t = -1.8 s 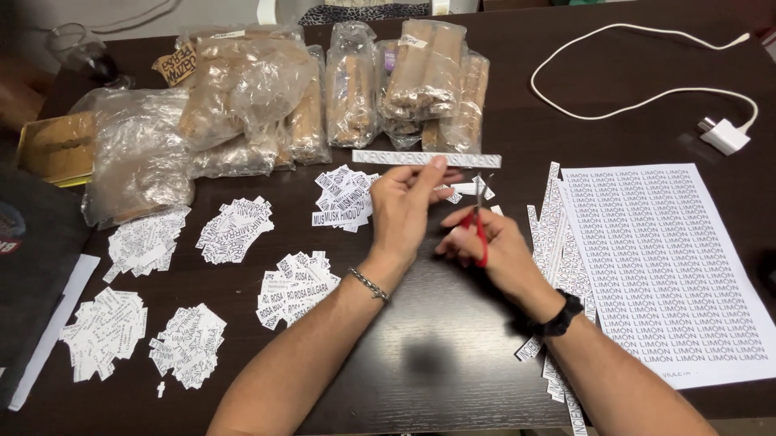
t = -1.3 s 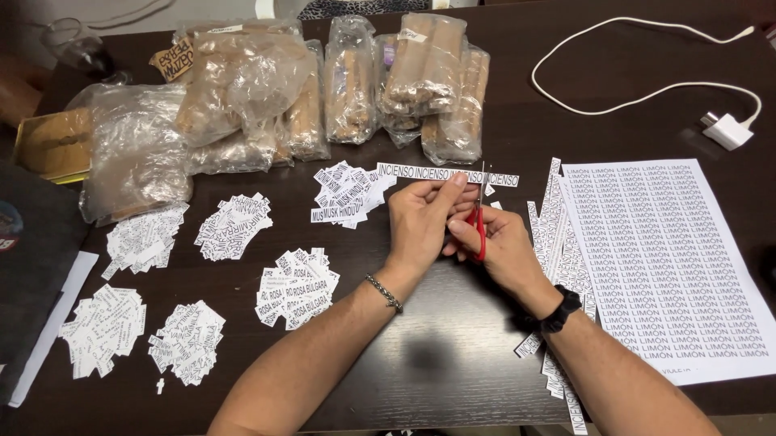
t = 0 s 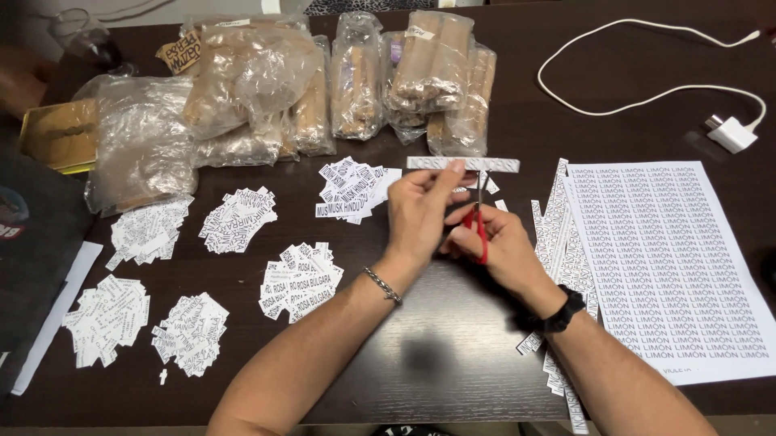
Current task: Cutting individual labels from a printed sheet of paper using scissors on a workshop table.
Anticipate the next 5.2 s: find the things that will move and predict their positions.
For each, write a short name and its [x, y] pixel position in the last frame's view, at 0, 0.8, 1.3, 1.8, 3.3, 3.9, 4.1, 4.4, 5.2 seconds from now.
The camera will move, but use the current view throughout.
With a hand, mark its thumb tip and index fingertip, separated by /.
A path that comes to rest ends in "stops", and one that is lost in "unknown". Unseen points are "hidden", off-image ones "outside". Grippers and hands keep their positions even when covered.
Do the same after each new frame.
red-handled scissors: [479, 218] [483, 214] [548, 187] [479, 216] [646, 158] [618, 162] [593, 169] [511, 230] [502, 225]
paper strip printed INCIENSO: [463, 163] [462, 178] [468, 183] [470, 174] hidden hidden hidden hidden hidden
paper strip printed INCIENSO: hidden hidden hidden hidden [532, 267] [540, 273] [499, 301] [459, 374] [395, 248]
left hand: [463, 163]/[465, 178] [471, 177]/[474, 189] [473, 181]/[471, 186] [462, 171]/[466, 178] [511, 267]/[519, 241] [512, 340]/[532, 299] outside/[464, 367] outside [364, 276]/[319, 255]
right hand: [450, 228]/[449, 220] [451, 223]/[452, 227] [500, 188]/[513, 180] [449, 226]/[448, 223] [675, 150]/[596, 159] [641, 152]/[571, 159] [603, 157]/[546, 173] [477, 263]/[467, 236] [455, 258]/[461, 245]

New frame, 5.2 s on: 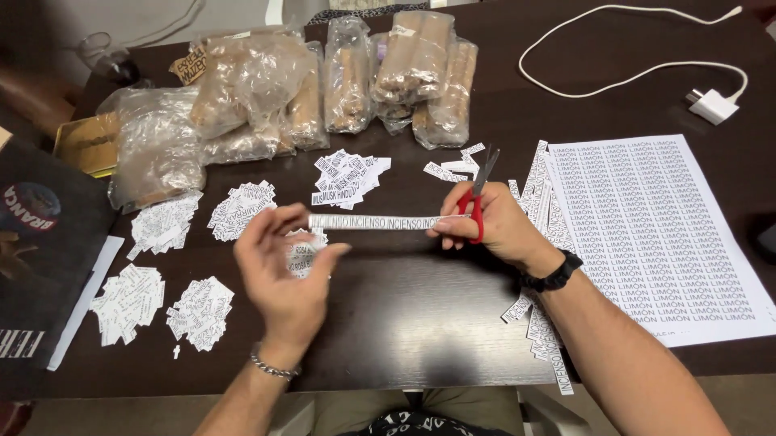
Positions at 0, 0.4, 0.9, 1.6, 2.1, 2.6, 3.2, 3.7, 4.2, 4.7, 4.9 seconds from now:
red-handled scissors: [477, 196] [500, 183] [532, 149] [470, 183] [472, 184] [521, 159] [470, 183] [469, 185] [471, 182] [532, 155] [504, 165]
paper strip printed INCIENSO: [378, 223] [432, 200] [427, 129] [421, 147] [421, 149] [425, 154] [433, 142] [436, 148] [421, 149] [447, 154] [428, 132]
left hand: [345, 243]/[302, 223] [471, 267]/[474, 270] [412, 129]/[421, 156] [448, 139]/[450, 150] [445, 139]/[450, 149] [466, 156]/[462, 159] [450, 135]/[456, 151] [454, 143]/[458, 157] [454, 143]/[459, 157] [453, 156]/[449, 169] [434, 135]/[435, 151]
right hand: [434, 229]/[440, 218] [450, 213]/[459, 203] [480, 163]/[485, 166] [442, 199]/[443, 200] [442, 198]/[446, 204] [480, 162]/[496, 152] [440, 193]/[439, 191] [438, 194]/[439, 198] [441, 192]/[444, 198] [488, 157]/[503, 148] [476, 165]/[472, 166]

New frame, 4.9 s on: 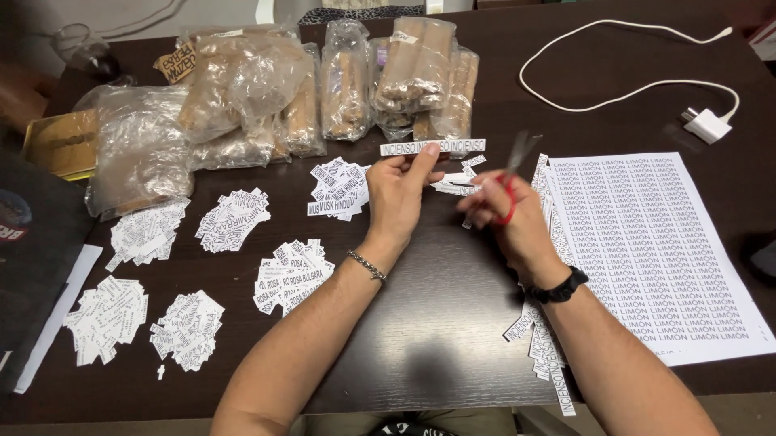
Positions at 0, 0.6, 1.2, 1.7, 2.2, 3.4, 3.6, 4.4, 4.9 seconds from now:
red-handled scissors: [508, 182] [472, 202] [507, 188] [541, 173] [476, 199] [603, 152] [625, 150] [626, 149] [555, 167]
paper strip printed INCIENSO: [433, 147] [457, 168] [440, 169] [458, 161] [479, 167] hidden hidden hidden hidden
left hand: [439, 150]/[439, 165] [462, 167]/[464, 181] [460, 172]/[460, 183] [442, 161]/[442, 170] [463, 167]/[467, 175] [480, 204]/[451, 222] [500, 233]/[488, 230] [522, 215]/[520, 209] [473, 168]/[469, 151]
right hand: [481, 181]/[475, 181] [439, 211]/[442, 214] [472, 184]/[473, 187] [495, 170]/[505, 165] [447, 207]/[448, 213] [635, 144]/[554, 154] [660, 139]/[586, 144] [645, 131]/[585, 137] [499, 183]/[514, 166]

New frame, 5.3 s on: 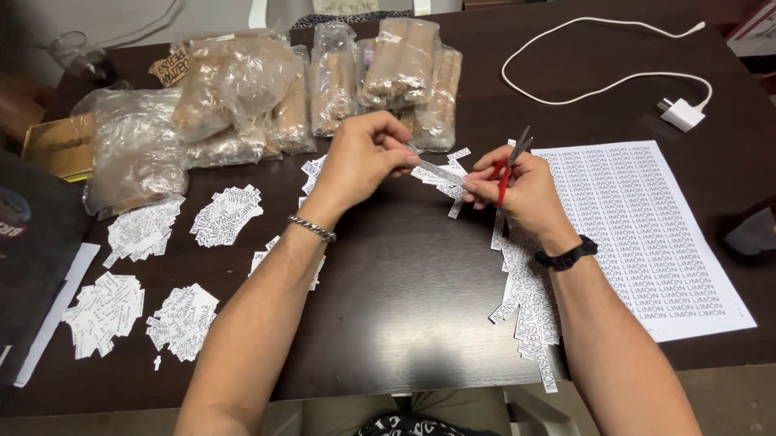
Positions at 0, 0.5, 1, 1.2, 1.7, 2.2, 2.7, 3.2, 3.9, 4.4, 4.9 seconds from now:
red-handled scissors: [508, 167] [516, 161] [505, 159] [457, 191] [458, 189] [455, 189] [510, 160] [457, 189] [454, 189] [471, 181] [518, 156]
paper strip printed INCIENSO: [439, 172] [411, 154] [388, 128] [396, 139] [414, 152] [414, 152] [418, 165] [403, 142] [421, 157] [405, 157] [430, 163]
left hand: [414, 160]/[410, 139] [421, 211]/[417, 191] [420, 127]/[422, 140] [438, 138]/[438, 151] [456, 155]/[456, 167] [454, 152]/[454, 163] [460, 173]/[456, 175] [430, 142]/[433, 152] [446, 164]/[450, 173] [448, 159]/[453, 168] [449, 175]/[443, 184]
right hand: [465, 188]/[475, 169] [470, 179]/[481, 161] [466, 173]/[471, 165] [428, 210]/[428, 199] [425, 205]/[429, 204] [425, 205]/[431, 210] [467, 166]/[483, 153] [435, 200]/[431, 196] [423, 201]/[426, 206] [441, 182]/[444, 193] [474, 161]/[489, 150]

